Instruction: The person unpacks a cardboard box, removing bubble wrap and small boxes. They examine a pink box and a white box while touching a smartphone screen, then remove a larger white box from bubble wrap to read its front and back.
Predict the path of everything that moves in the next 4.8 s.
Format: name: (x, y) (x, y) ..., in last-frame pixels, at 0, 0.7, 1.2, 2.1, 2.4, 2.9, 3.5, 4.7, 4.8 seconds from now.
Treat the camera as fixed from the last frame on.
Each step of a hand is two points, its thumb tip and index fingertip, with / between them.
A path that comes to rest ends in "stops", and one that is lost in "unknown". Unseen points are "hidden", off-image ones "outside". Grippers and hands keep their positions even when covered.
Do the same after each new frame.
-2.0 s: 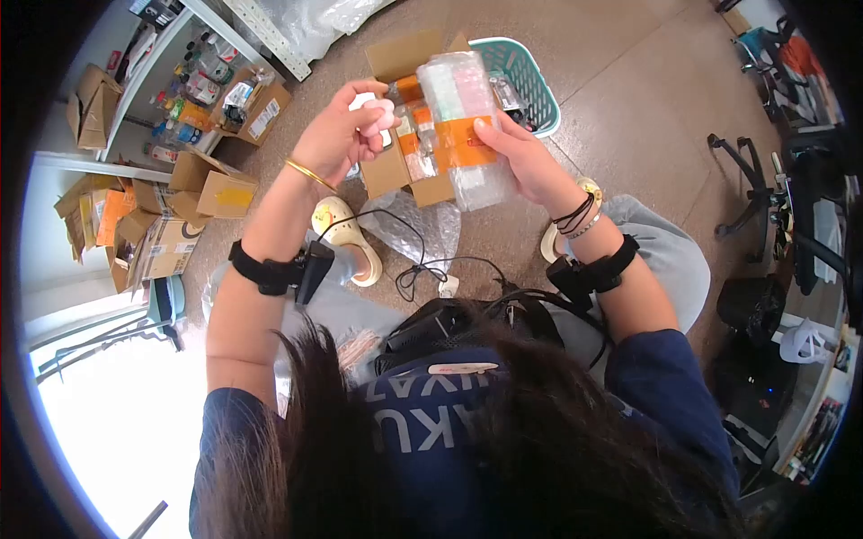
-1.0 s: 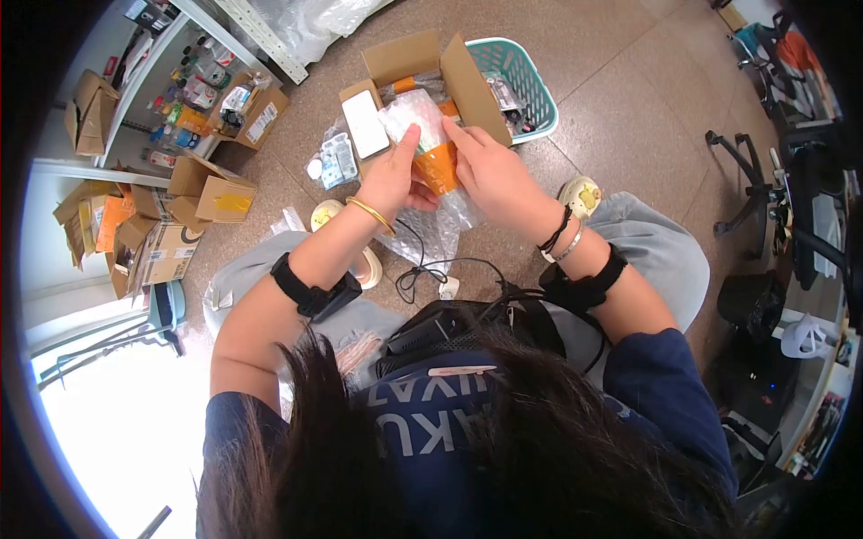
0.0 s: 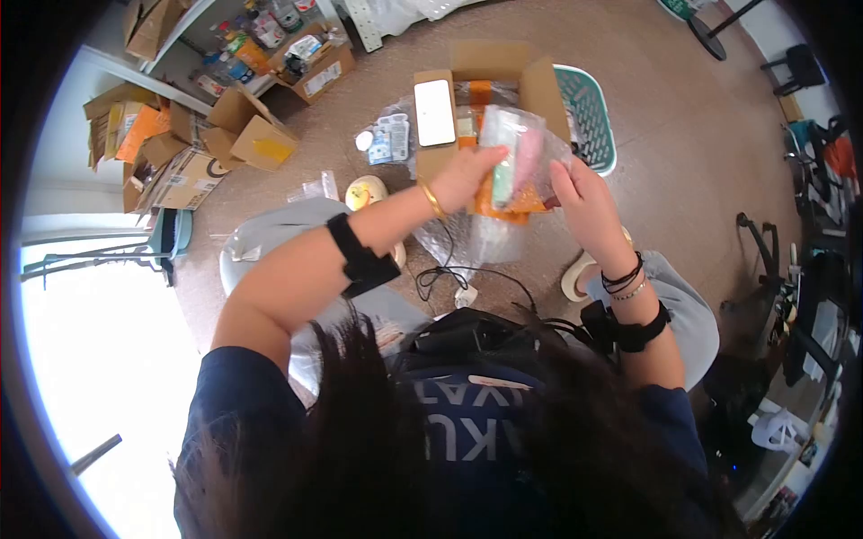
bubble wrap sheet with orange tape: (512, 178) (520, 168) (508, 156) (541, 182) (551, 186) (537, 157) (542, 175) (468, 157) (493, 163)
slim pink box: (527, 159) (533, 143) (501, 148) (534, 165) (545, 169) (536, 140) hidden (567, 175) (557, 168)
slim white and mint-green box: (503, 164) (509, 147) (476, 152) (510, 165) (522, 168) (509, 137) (504, 169) hidden hidden
left hand: (502, 149)/(511, 165) (515, 172)/(510, 181) (494, 150)/(482, 149) (532, 162)/(530, 155) (544, 163)/(541, 157) (512, 110)/(532, 126) (509, 122)/(535, 148) (540, 162)/(579, 143) (536, 161)/(560, 139)
right hand: (552, 165)/(543, 175) (512, 227)/(527, 194) (487, 241)/(503, 222) outside outside (586, 159)/(557, 150) (586, 171)/(566, 139) unknown

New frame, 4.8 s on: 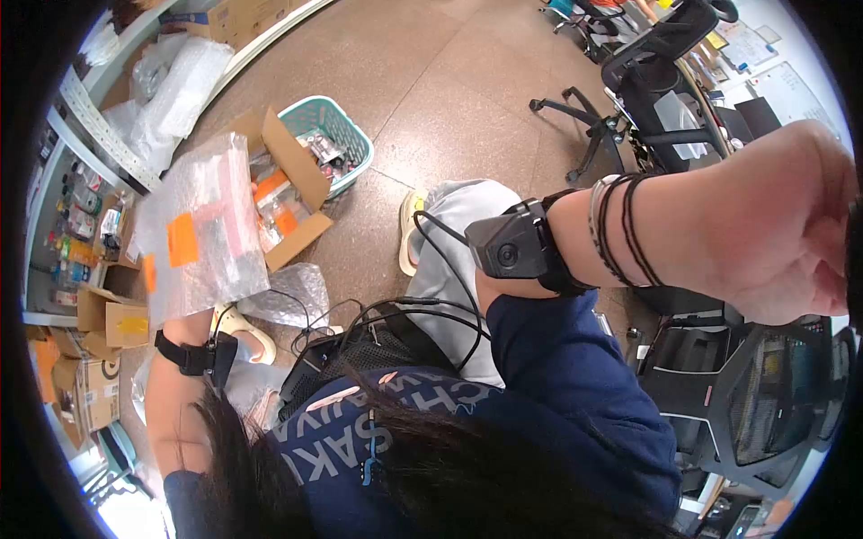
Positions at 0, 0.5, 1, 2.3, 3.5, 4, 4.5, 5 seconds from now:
bubble wrap sheet with orange tape: (200, 229) (199, 243) (193, 254) (273, 151) (358, 97) (292, 121) (142, 184) (165, 308)
slim pink box: (239, 199) (260, 229) hidden (260, 200) (272, 184) (274, 206) stops
slim white and mint-green box: hidden (240, 243) hidden (279, 200) (295, 202) stops
left hand: (213, 209)/(238, 179) (217, 197)/(237, 177) (218, 205)/(229, 200) (246, 186)/(267, 178) (289, 186)/(278, 194) (242, 146)/(246, 158) (135, 189)/(128, 180) (156, 309)/(146, 304)
right hand: (844, 251)/(850, 220) outside (220, 175)/(202, 196) (305, 149)/(286, 158) (391, 113)/(381, 109) (305, 124)/(300, 124) (195, 170)/(189, 148) (278, 195)/(283, 187)

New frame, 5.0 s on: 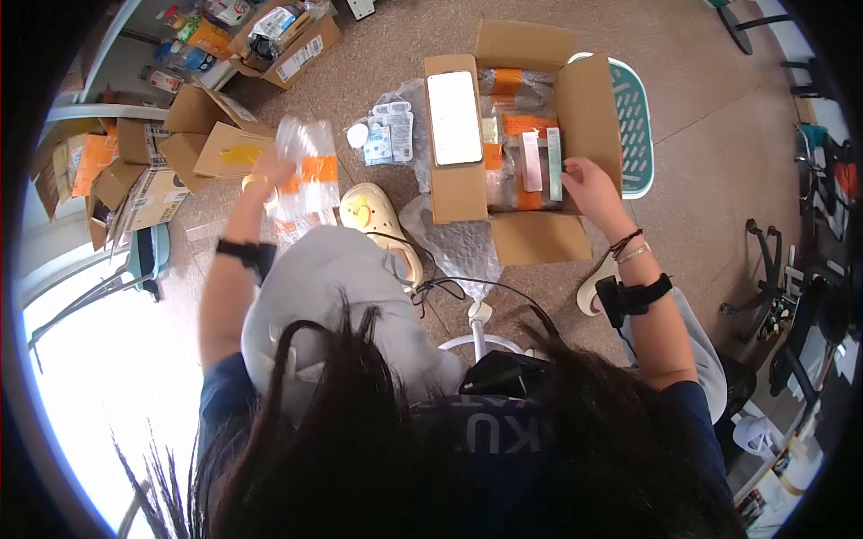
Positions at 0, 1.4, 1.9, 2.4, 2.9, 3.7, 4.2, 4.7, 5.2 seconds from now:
bubble wrap sheet with orange tape: (305, 172) (323, 169) stops
slim pink box: (531, 162) (527, 146) (461, 132) (456, 113) (458, 115) (456, 114) (456, 169) (450, 169) (442, 174)
left hand: (289, 166)/(277, 148) (386, 108)/(389, 94) (440, 109)/(458, 99) (422, 121)/(432, 103) (415, 116)/(431, 108) (414, 124)/(428, 105) (427, 170)/(435, 165) (422, 173)/(429, 164) (414, 175)/(422, 171)
right hand: (563, 176)/(569, 166) (527, 150)/(535, 143) (477, 114)/(440, 140) (484, 101)/(476, 116) (515, 90)/(479, 105) (514, 90)/(475, 104) (496, 150)/(480, 164) (487, 137)/(483, 143) (472, 146)/(468, 136)

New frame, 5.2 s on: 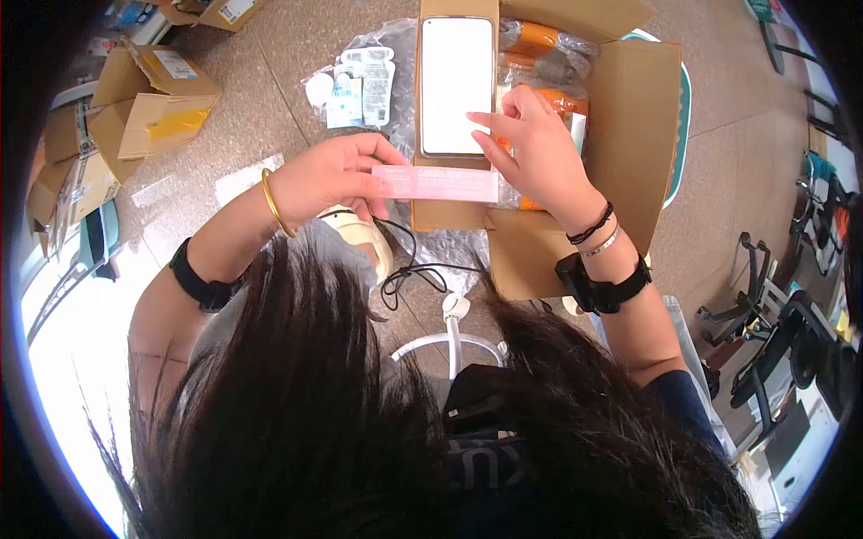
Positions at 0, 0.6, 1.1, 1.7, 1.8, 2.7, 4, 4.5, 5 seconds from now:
slim pink box: (436, 183) (435, 179) (438, 189) (438, 192) (439, 192) (435, 204) (431, 187) (440, 202) (446, 240)
slim white and mint-green box: (577, 135) (577, 135) (577, 135) (577, 135) (577, 135) (572, 142) (474, 107) (490, 99) (544, 122)
left hand: (391, 187)/(403, 174) (391, 183)/(403, 170) (392, 189)/(406, 176) (393, 192)/(407, 178) (393, 193)/(407, 179) (387, 202)/(407, 186) (386, 162)/(404, 115) (397, 178)/(416, 106) (410, 230)/(436, 167)
right hand: (483, 139)/(480, 121) (484, 143)/(479, 124) (488, 136)/(480, 112) (488, 149)/(478, 137) (487, 150)/(474, 137) (553, 145)/(582, 125) (540, 93)/(519, 77) (566, 70)/(546, 36) (602, 32)/(516, 26)

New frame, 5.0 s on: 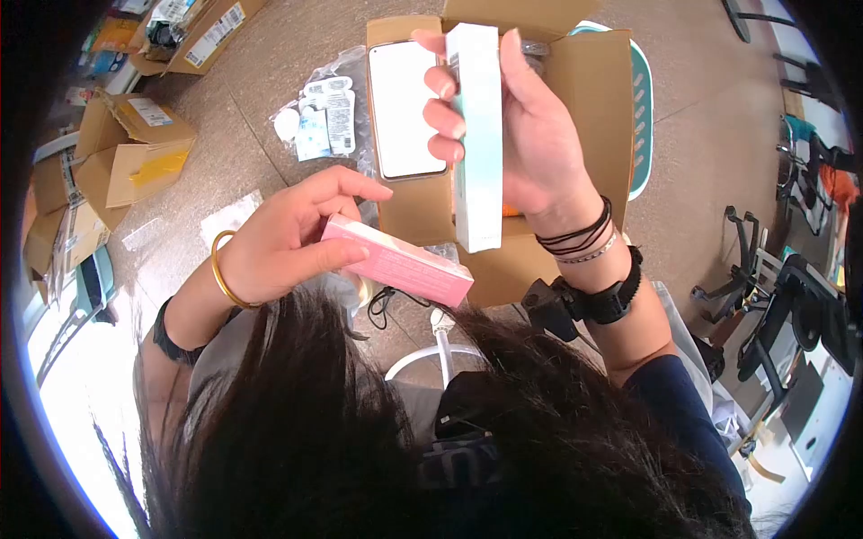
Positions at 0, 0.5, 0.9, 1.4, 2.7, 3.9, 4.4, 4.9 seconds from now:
slim pink box: (398, 261) (397, 259) (395, 246) (374, 245) (364, 212) (367, 208) (361, 220) (354, 210)
slim white and mint-green box: (476, 137) (462, 143) (467, 145) (410, 144) (320, 167) (322, 166) (328, 162) (326, 171)
left hand: (361, 257)/(384, 195) (357, 250)/(370, 212) (357, 259)/(364, 208) (354, 226)/(360, 199) (323, 204)/(325, 200) (324, 195)/(333, 196) (328, 215)/(333, 204) (324, 219)/(326, 200)
right hand: (520, 38)/(434, 51) (495, 50)/(431, 85) (497, 48)/(420, 69) (447, 96)/(436, 86) (447, 150)/(434, 134) (460, 140)/(449, 128) (386, 237)/(373, 208) (445, 141)/(427, 120)

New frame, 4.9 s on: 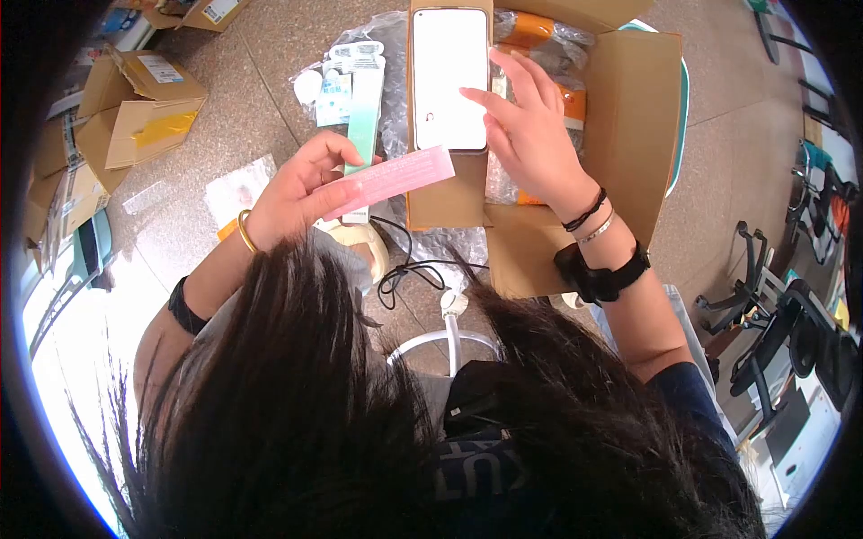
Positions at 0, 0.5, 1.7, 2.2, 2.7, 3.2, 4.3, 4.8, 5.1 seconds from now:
slim pink box: (386, 182) (377, 184) (388, 184) (388, 186) (389, 186) (397, 196) (407, 237) (392, 207) (359, 219)
slim white and mint-green box: (363, 135) (353, 131) (357, 130) (358, 132) (359, 132) (369, 131) (391, 148) (480, 114) (464, 137)
left hand: (351, 190)/(355, 168) (343, 167)/(364, 165) (359, 198)/(373, 167) (359, 201)/(375, 169) (362, 202)/(376, 169) (368, 217)/(385, 180) (376, 257)/(394, 216) (360, 212)/(374, 184) (353, 170)/(359, 166)
right hand: (491, 118)/(474, 93) (489, 125)/(463, 104) (481, 131)/(460, 113) (479, 125)/(463, 99) (480, 128)/(465, 113) (494, 119)/(487, 112) (400, 174)/(402, 174) (477, 121)/(473, 118) (472, 133)/(458, 138)

